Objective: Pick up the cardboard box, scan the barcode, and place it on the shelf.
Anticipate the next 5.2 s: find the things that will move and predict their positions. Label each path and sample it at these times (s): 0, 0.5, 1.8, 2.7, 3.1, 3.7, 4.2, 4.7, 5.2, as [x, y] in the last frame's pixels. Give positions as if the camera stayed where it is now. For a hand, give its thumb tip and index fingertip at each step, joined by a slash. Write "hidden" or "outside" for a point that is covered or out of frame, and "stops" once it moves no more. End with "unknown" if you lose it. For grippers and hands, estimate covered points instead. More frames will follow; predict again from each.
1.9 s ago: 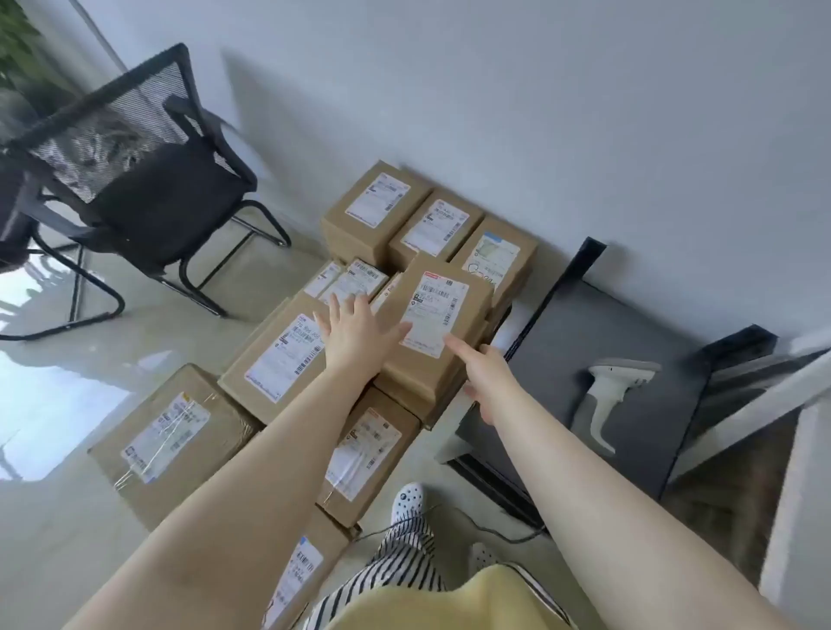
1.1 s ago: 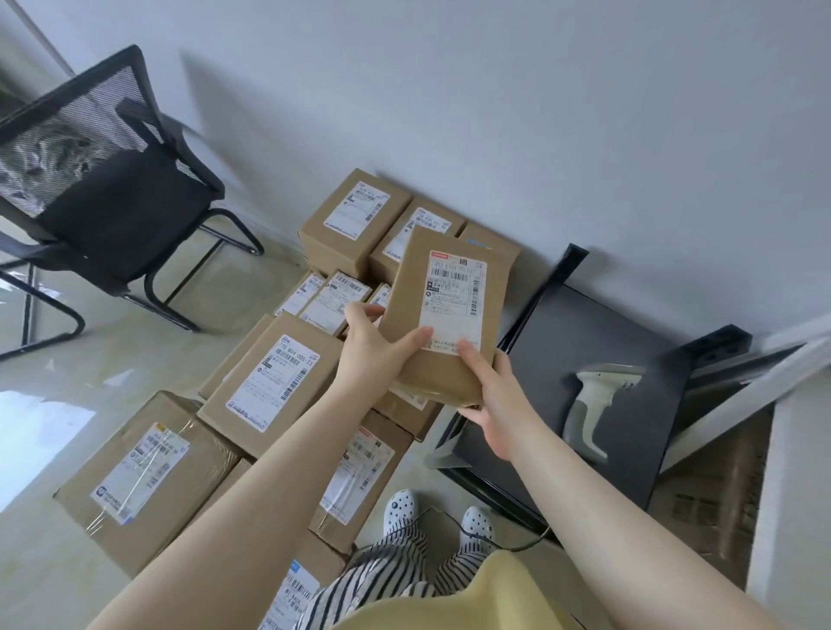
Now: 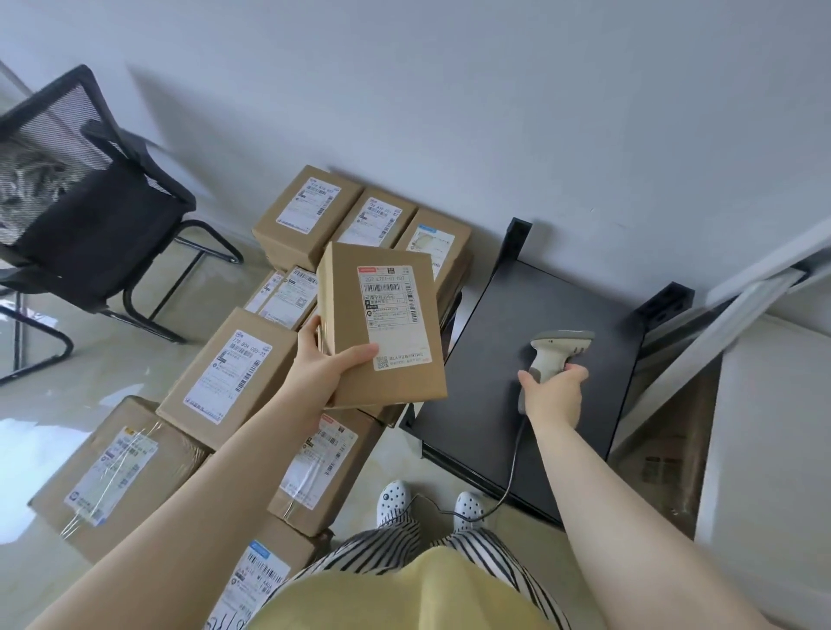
cardboard box with red-marked label: [384, 323] [365, 306] [363, 308] [376, 306] [391, 306] [426, 304] [418, 333] [422, 552] outside
gray handheld barcode scanner: [549, 361] [492, 311] [424, 309] [514, 316] [568, 352] [549, 351] [543, 357] stops
left hand: [382, 349]/[325, 313] [352, 332]/[311, 285] [366, 333]/[312, 293] [377, 332]/[318, 291] [384, 336]/[337, 296] [426, 333]/[368, 290] [425, 379]/[355, 327] outside/[348, 503] outside
right hand: [523, 373]/[562, 374] [494, 317]/[487, 329] [426, 303]/[401, 316] [508, 311]/[509, 324] [549, 348]/[572, 361] [538, 351]/[553, 364] [452, 346]/[455, 334] [454, 619]/[453, 539] outside

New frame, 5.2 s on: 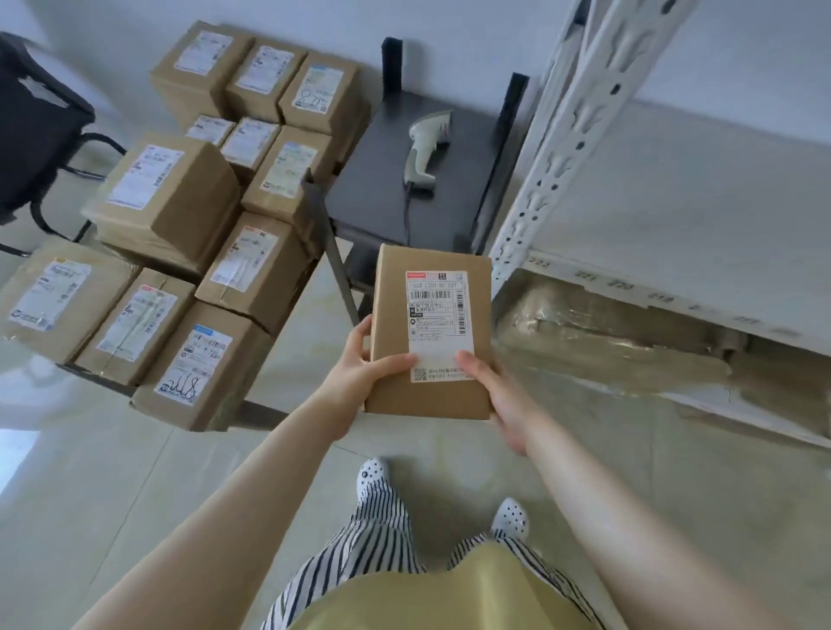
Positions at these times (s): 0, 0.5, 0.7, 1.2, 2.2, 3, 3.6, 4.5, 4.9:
cardboard box with red-marked label: [431, 331] [798, 413] outside outside outside outside outside outside outside
left hand: [423, 360]/[385, 317] [745, 432]/[651, 359] outside/[741, 358] outside outside outside outside outside outside
right hand: [448, 351]/[455, 346] [766, 429]/[723, 407] outside/[818, 413] outside outside outside outside outside outside

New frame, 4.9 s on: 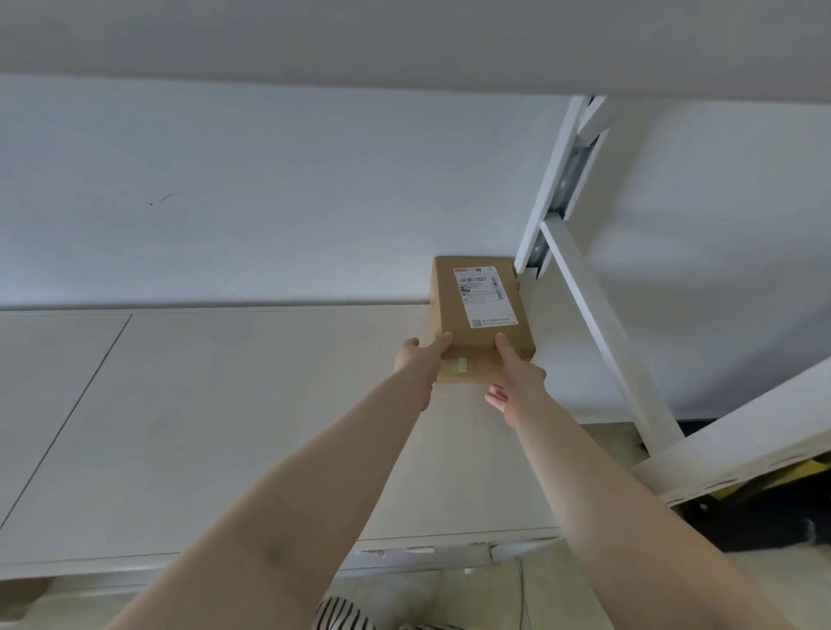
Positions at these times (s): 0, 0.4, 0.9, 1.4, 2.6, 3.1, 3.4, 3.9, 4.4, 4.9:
left hand: [445, 331]/[414, 339] [334, 409]/[336, 407] outside outside outside outside outside outside outside outside
right hand: [498, 333]/[510, 365] [404, 393]/[398, 406] outside outside outside outside outside outside outside outside

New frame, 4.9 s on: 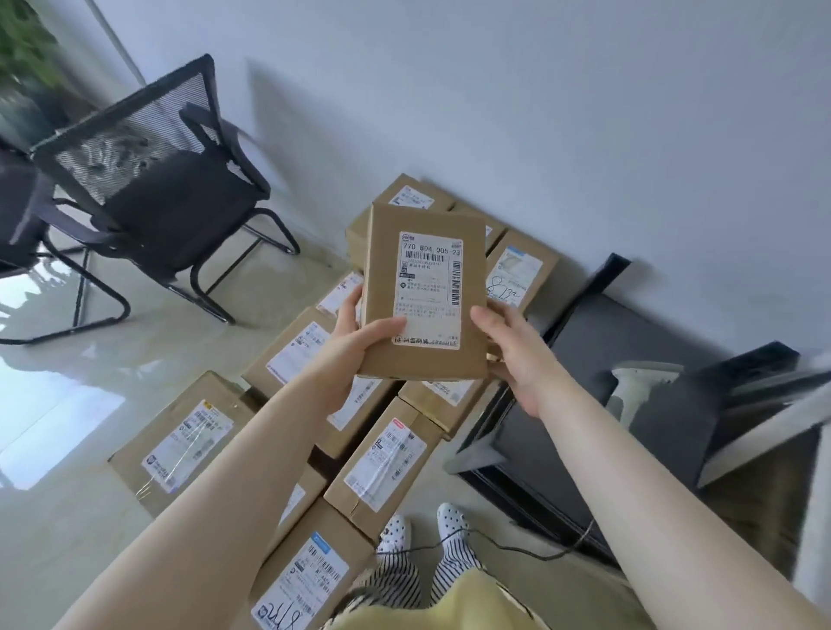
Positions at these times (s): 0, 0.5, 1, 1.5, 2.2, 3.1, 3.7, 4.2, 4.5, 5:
cardboard box with white label: [425, 292] [446, 312] [443, 317] [430, 321] [433, 311] [438, 310] [479, 311] [502, 313] [514, 335] [546, 616]
gray handheld barcode scanner: [634, 388] [635, 393] [588, 347] [555, 356] [513, 336] [563, 341] [619, 388] stops
left hand: [406, 325]/[375, 283] [441, 341]/[398, 300] [433, 347]/[401, 300] [421, 353]/[387, 298] [432, 339]/[383, 292] [445, 342]/[385, 293] [490, 350]/[431, 293] [514, 358]/[446, 299] [525, 407]/[452, 320] outside/[486, 594]
right hand: [469, 308]/[478, 303] [605, 400]/[648, 410] [603, 358]/[580, 359] [576, 373]/[556, 372] [522, 325]/[489, 337] [564, 331]/[553, 346] [605, 390]/[625, 402] [618, 370]/[641, 379] [549, 391]/[539, 359] outside

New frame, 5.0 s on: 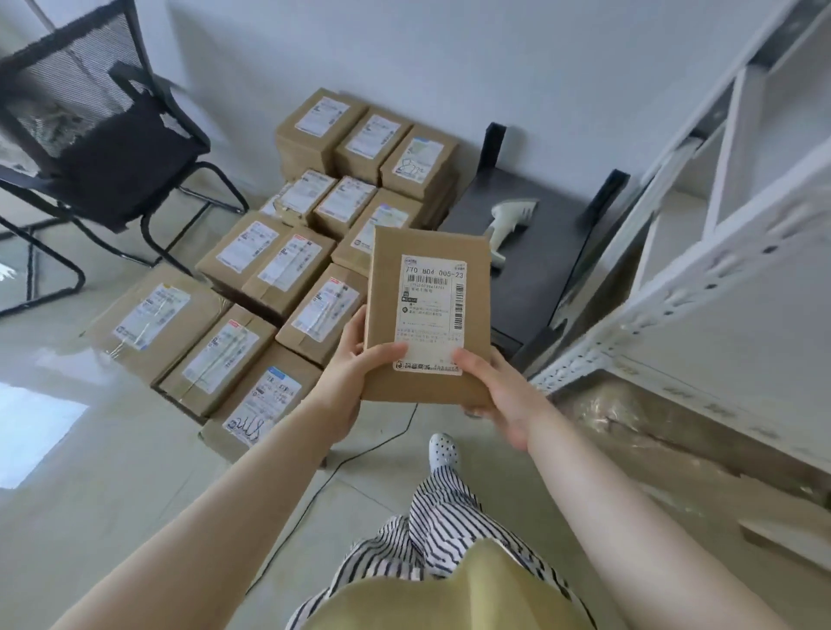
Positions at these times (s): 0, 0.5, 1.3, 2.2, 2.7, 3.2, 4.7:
cardboard box with white label: [427, 316] [670, 452] outside outside outside outside outside
left hand: [411, 353]/[385, 310] [681, 503]/[602, 419] outside outside outside outside outside
right hand: [450, 355]/[451, 343] [707, 507]/[670, 480] outside outside outside outside outside

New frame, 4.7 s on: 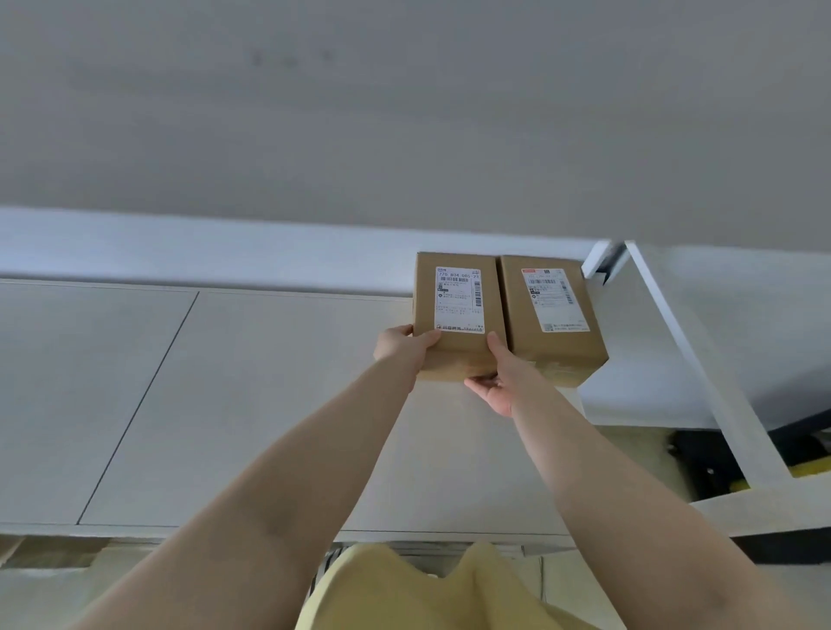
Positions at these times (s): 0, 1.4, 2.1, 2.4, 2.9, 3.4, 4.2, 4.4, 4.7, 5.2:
left hand: [441, 332]/[421, 327] outside outside outside outside outside outside outside outside outside
right hand: [482, 331]/[483, 350] outside outside outside outside outside outside outside outside outside

